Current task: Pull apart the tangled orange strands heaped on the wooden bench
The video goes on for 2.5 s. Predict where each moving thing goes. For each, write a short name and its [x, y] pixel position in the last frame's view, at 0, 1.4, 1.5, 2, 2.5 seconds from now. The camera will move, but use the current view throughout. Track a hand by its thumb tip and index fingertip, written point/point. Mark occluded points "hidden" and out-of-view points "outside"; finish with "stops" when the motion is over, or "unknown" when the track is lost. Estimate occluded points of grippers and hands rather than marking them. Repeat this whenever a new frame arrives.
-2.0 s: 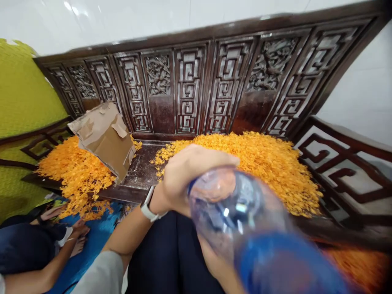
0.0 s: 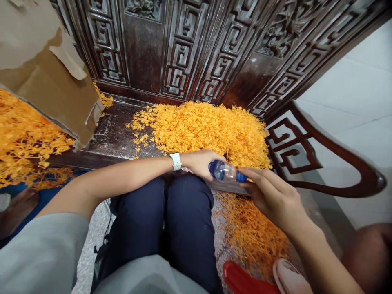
clear plastic bottle with blue cap: [227, 172] [234, 202] [235, 202] [241, 204] [241, 204]
left hand: [210, 180]/[224, 172] [178, 209]/[183, 205] [179, 210]/[183, 207] [191, 196]/[190, 199] [200, 196]/[198, 202]
right hand: [247, 184]/[238, 171] [246, 202]/[240, 203] [248, 204]/[240, 204] [201, 214]/[200, 213] [191, 216]/[185, 208]

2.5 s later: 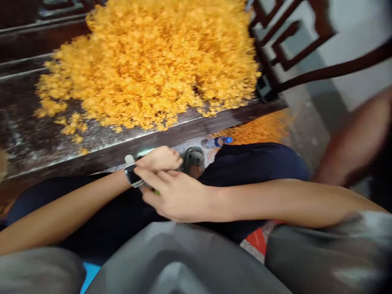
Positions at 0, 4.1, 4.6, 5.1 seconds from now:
right hand: [155, 200]/[148, 193] [158, 182]/[150, 164] [158, 182]/[150, 164] [135, 172]/[130, 150]

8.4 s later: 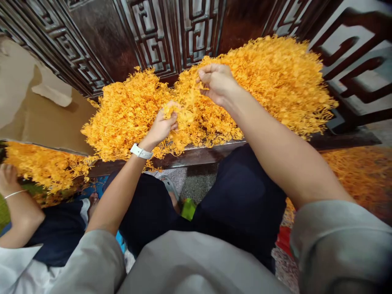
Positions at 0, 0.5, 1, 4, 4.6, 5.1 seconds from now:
small tangle of orange strands: [184, 105] [189, 103] [175, 112] [167, 81] [169, 97] [171, 89]
left hand: [181, 116]/[177, 112] [189, 111]/[180, 124] [176, 111]/[170, 125] [160, 64]/[171, 81] [171, 80]/[169, 88] [174, 87]/[169, 91]
right hand: [195, 75]/[200, 74] [221, 61]/[223, 58] unknown

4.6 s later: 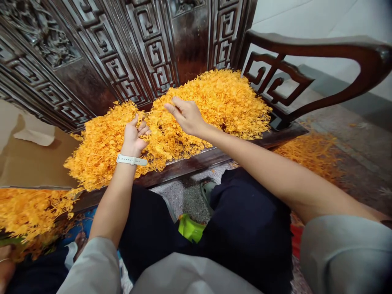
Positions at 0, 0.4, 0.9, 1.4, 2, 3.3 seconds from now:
small tangle of orange strands: [142, 124] [143, 118] [141, 117] [139, 116] [146, 119] [136, 125]
right hand: [166, 105]/[170, 113] [154, 104]/[164, 113] unknown

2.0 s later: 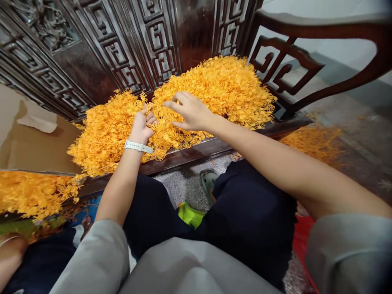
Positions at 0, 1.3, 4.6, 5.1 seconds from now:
small tangle of orange strands: [147, 106] [137, 113] [148, 110] [151, 109]
left hand: [148, 102]/[149, 108] [130, 101]/[132, 111] [157, 115]/[152, 114] [162, 104]/[158, 112]
right hand: [170, 124]/[163, 107] [196, 83]/[195, 81] [156, 117]/[157, 121] [174, 93]/[178, 93]

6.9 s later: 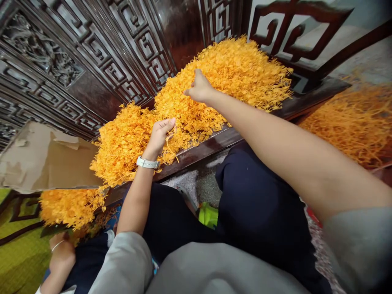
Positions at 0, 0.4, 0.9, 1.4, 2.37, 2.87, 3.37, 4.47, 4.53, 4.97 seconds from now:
small tangle of orange strands: [170, 137] [166, 133] [163, 127] [159, 116] [148, 116] [131, 112] [142, 103] [143, 89] [134, 92] [134, 96]
left hand: [178, 118]/[174, 133] [173, 119]/[168, 132] [163, 113]/[166, 126] [165, 113]/[161, 113] [153, 115]/[151, 120] [122, 113]/[129, 114] [132, 108]/[140, 112] [152, 105]/[151, 109] [147, 106]/[148, 109] [145, 111]/[149, 112]
right hand: [177, 87]/[180, 79] [157, 112]/[162, 109] [169, 96]/[174, 96] [164, 106]/[167, 104] [158, 119]/[155, 122] [156, 92]/[159, 79] [163, 103]/[166, 91] unknown

